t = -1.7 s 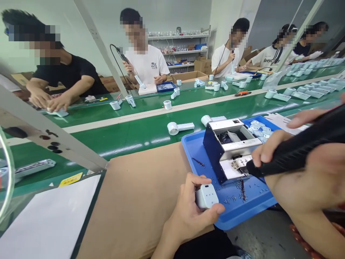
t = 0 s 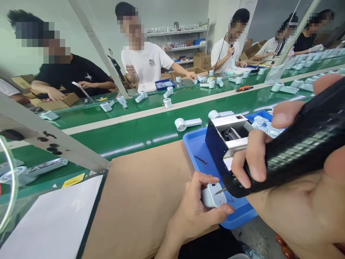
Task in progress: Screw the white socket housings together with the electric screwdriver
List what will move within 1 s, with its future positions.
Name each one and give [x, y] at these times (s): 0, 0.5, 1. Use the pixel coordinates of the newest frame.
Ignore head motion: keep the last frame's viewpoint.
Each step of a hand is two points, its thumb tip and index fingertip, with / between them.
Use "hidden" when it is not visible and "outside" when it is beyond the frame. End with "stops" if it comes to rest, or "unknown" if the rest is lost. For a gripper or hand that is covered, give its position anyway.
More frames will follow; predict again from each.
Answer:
black electric screwdriver: [294, 147] [307, 144] [325, 138]
left hand: [229, 209]/[215, 184] [239, 225]/[221, 186] [234, 212]/[216, 183]

